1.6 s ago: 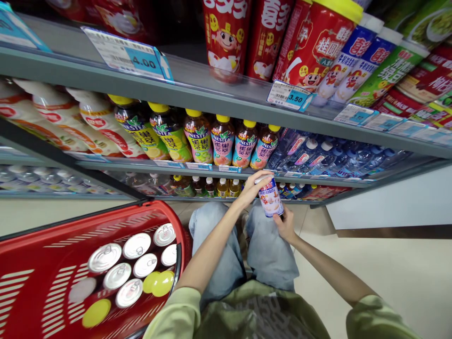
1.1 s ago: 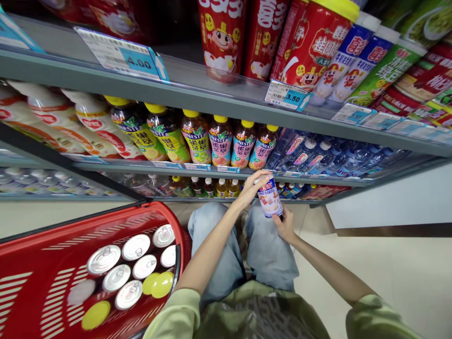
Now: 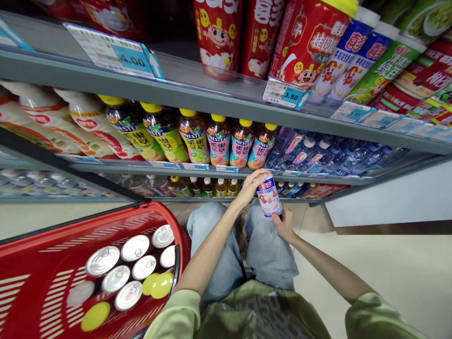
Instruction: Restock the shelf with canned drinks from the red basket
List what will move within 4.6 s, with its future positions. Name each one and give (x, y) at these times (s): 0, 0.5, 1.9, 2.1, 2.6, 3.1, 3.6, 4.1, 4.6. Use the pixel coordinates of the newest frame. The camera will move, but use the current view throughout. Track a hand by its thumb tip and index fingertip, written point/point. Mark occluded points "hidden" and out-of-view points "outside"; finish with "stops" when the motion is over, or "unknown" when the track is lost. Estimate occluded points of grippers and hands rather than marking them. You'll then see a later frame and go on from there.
blue and white can with white lid: (268, 196) (268, 196) (266, 198) (268, 200) (269, 200) (390, 158) outside outside outside
left hand: (266, 175)/(271, 175) (267, 175)/(271, 175) (263, 176)/(267, 176) (268, 186)/(266, 179) (284, 199)/(274, 181) (405, 170)/(411, 115) unknown
right hand: (271, 213)/(270, 208) (271, 212)/(270, 205) (266, 214)/(269, 204) (269, 215)/(270, 204) (272, 216)/(273, 203) (276, 212)/(271, 216) (279, 213)/(274, 216) stops

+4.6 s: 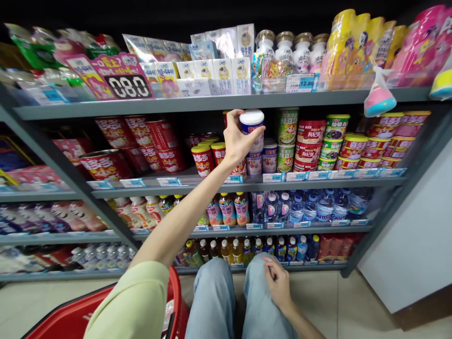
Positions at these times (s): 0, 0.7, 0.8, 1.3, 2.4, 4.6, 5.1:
left hand: (265, 127)/(243, 108) (256, 118)/(249, 114) (257, 118)/(250, 114) (258, 123)/(252, 114) (250, 113)/(251, 118) outside outside
right hand: (268, 268)/(264, 271) (268, 267)/(264, 270) (268, 267)/(264, 270) (266, 268)/(263, 271) (266, 269)/(262, 273) (260, 262)/(263, 257) (254, 263)/(257, 260)

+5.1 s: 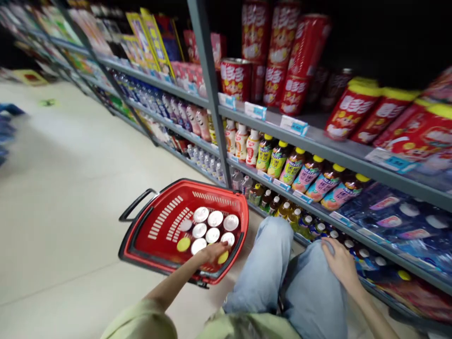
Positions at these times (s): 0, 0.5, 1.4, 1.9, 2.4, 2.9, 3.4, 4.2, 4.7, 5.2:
red can with yellow lid: (223, 257) (225, 230) (297, 211) (290, 209) (291, 207) (294, 207) (297, 208) (296, 208) (295, 207) (299, 207)
left hand: (218, 268)/(231, 253) (222, 238)/(229, 219) (295, 199)/(297, 195) (286, 195)/(288, 194) (283, 192)/(285, 190) (285, 193)/(281, 192) (288, 195)/(281, 194) (286, 194)/(281, 195) (284, 194)/(280, 194) (288, 197)/(282, 194)
right hand: (324, 243)/(322, 240) (322, 242)/(318, 239) (294, 223)/(291, 216) (280, 224)/(286, 208) (285, 222)/(294, 206) (287, 218)/(301, 208) (296, 218)/(306, 211) (294, 217)/(305, 210) (291, 219)/(301, 211) (312, 208)/(299, 219)

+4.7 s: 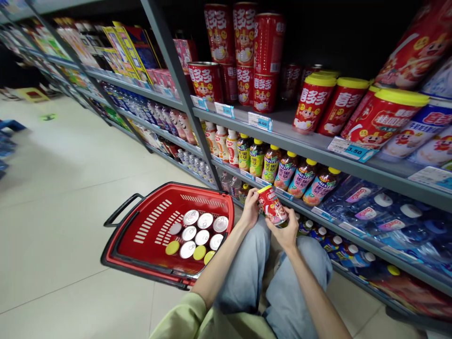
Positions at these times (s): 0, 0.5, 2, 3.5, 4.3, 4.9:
red can with yellow lid: (272, 205) (276, 205) (268, 202) outside (434, 24) (433, 31)
left hand: (258, 192)/(258, 194) (263, 195)/(260, 193) (277, 203)/(267, 184) outside outside outside/(425, 13)
right hand: (268, 218)/(280, 209) (291, 205)/(278, 218) (268, 219)/(270, 205) (265, 226)/(267, 231) (264, 225)/(266, 229) (259, 225)/(261, 228)

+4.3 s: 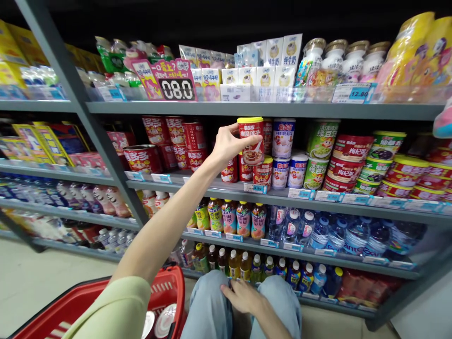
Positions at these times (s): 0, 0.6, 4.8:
red can with yellow lid: (251, 140) (261, 138) hidden
left hand: (260, 139)/(254, 130) (269, 135)/(256, 131) outside
right hand: (222, 285)/(227, 291) (216, 288)/(222, 293) (234, 311)/(222, 307)

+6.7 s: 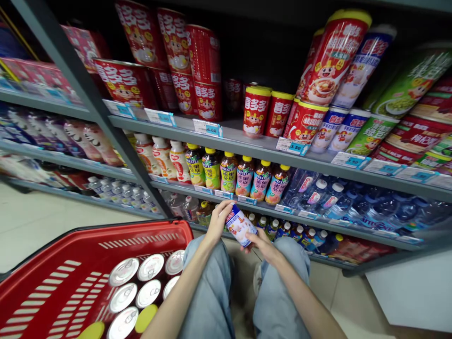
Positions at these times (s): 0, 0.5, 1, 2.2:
blue and white can with white lid: (241, 226) (249, 218) (252, 219) (263, 217)
left hand: (232, 205)/(236, 204) (242, 208)/(245, 199) (372, 133)/(357, 135) (357, 125)/(350, 115)
right hand: (245, 234)/(241, 236) (250, 233)/(244, 229) (244, 229)/(245, 219) (257, 228)/(253, 215)

